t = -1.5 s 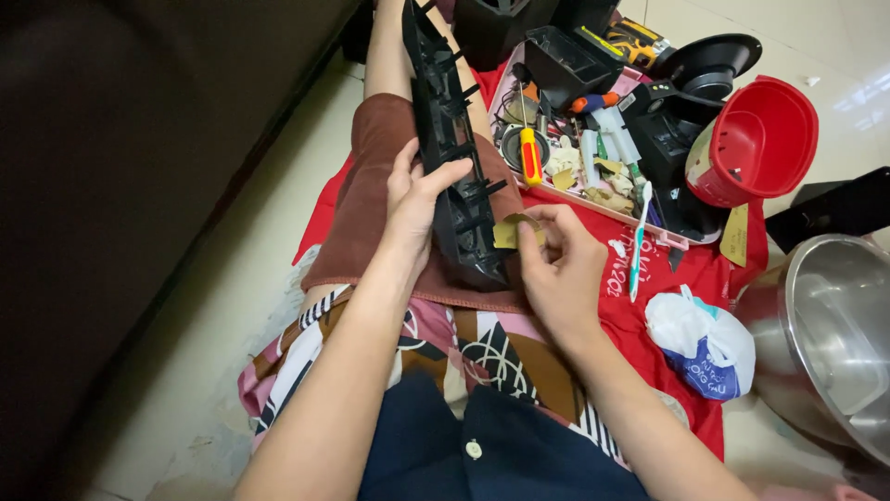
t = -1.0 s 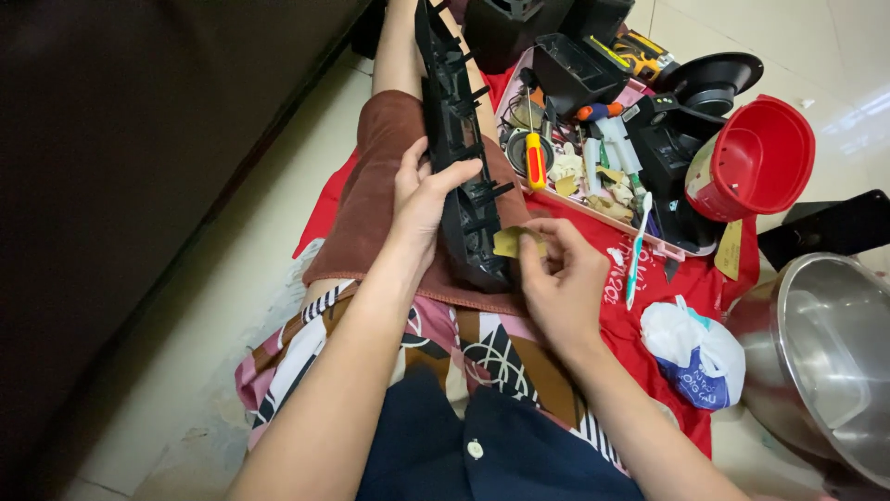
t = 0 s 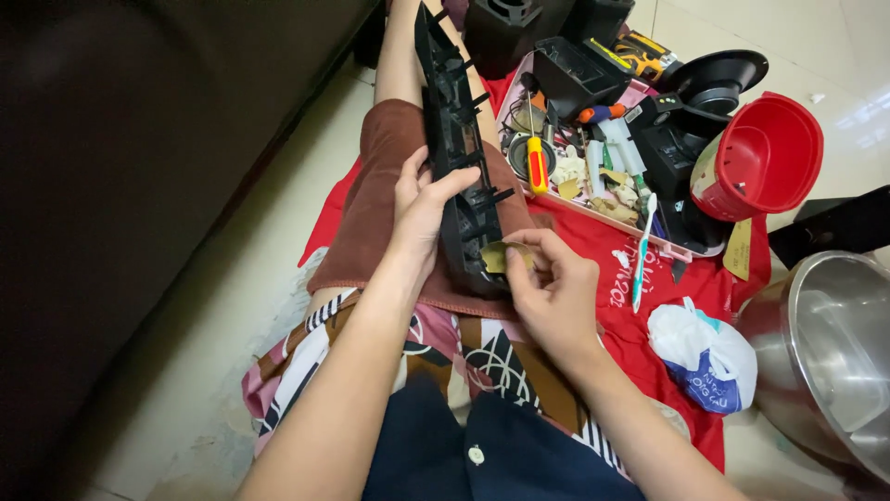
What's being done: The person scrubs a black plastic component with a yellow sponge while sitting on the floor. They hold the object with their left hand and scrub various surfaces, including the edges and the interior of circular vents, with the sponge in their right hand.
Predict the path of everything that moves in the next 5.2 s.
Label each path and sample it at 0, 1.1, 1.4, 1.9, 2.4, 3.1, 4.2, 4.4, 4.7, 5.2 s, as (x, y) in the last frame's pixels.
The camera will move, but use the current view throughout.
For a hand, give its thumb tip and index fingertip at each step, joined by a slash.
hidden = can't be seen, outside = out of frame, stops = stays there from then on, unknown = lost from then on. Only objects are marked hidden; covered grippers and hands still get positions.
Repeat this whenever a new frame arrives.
thin yellow scrubbing piece: (502, 257) (506, 258) (524, 243) (524, 247) (526, 249) (530, 243) (488, 260) (531, 237) (524, 239) (521, 239)
right hand: (513, 255)/(503, 242) (516, 254)/(503, 243) (537, 243)/(528, 228) (535, 246)/(526, 232) (540, 248)/(532, 233) (544, 242)/(537, 227) (495, 258)/(481, 248) (541, 238)/(531, 222) (534, 242)/(525, 228) (534, 241)/(522, 227)

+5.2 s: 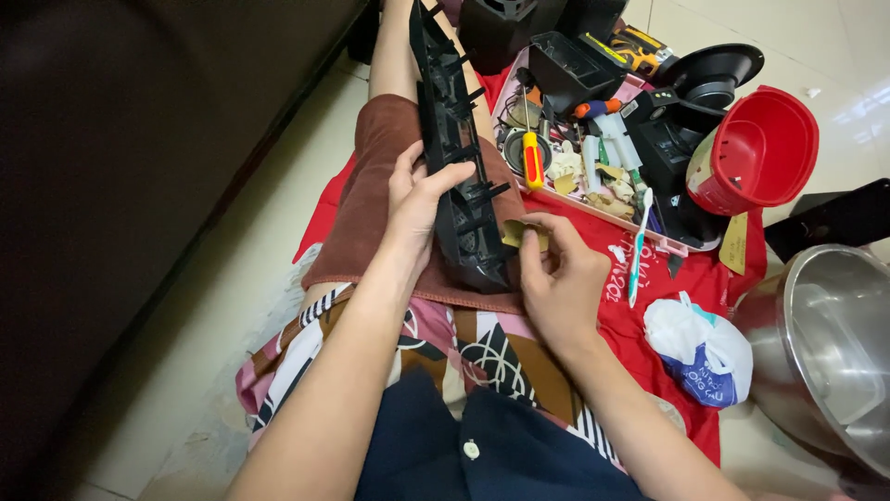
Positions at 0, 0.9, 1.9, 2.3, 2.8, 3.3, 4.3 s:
thin yellow scrubbing piece: (519, 234) (514, 249) (502, 265) (499, 264) (521, 245) (518, 244) (484, 252)
right hand: (532, 236)/(520, 221) (516, 243)/(508, 228) (501, 266)/(491, 254) (508, 275)/(492, 256) (527, 248)/(516, 233) (527, 248)/(513, 231) (477, 257)/(485, 233)

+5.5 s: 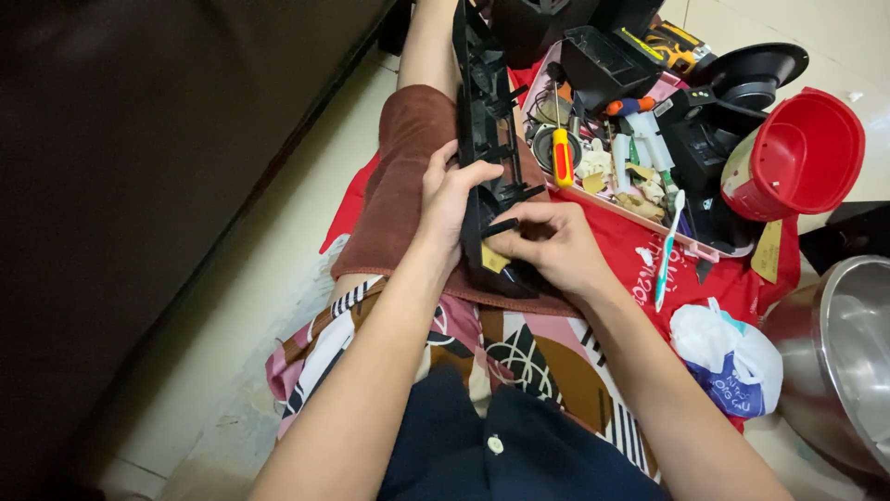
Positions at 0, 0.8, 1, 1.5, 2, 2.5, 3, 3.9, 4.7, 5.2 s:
right hand: (487, 246)/(493, 234) (491, 247)/(502, 230) (487, 255)/(498, 236) (499, 241)/(509, 225) (500, 239)/(510, 225) (505, 243)/(515, 229) (499, 238)/(507, 225) (490, 258)/(501, 243) (488, 250)/(498, 232) (490, 248)/(501, 233)

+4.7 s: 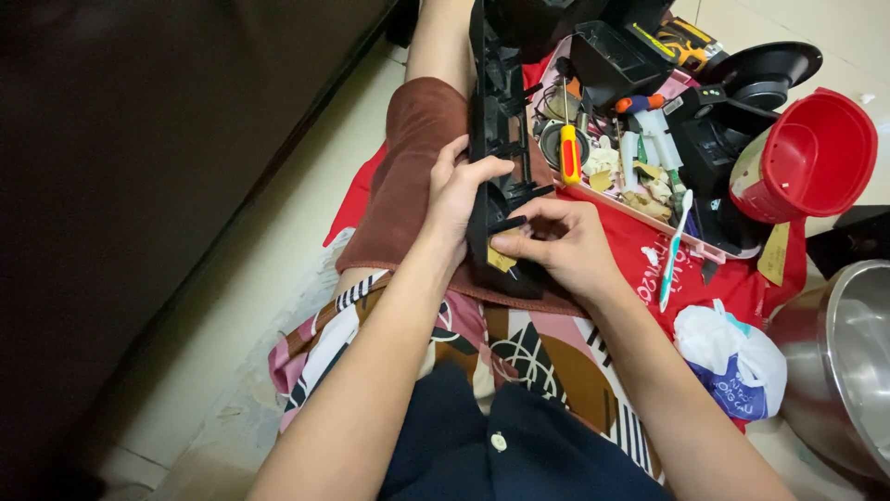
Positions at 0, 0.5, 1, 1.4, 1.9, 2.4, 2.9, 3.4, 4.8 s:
thin yellow scrubbing piece: (502, 256) (502, 256) (502, 258) (503, 254) (503, 249) (499, 260) (534, 208) (527, 214) (504, 249)
right hand: (493, 247)/(504, 229) (495, 246)/(507, 230) (494, 252)/(505, 239) (501, 248)/(512, 234) (510, 240)/(520, 228) (493, 261)/(505, 247) (539, 196)/(554, 192) (535, 197)/(549, 195) (509, 238)/(519, 223)

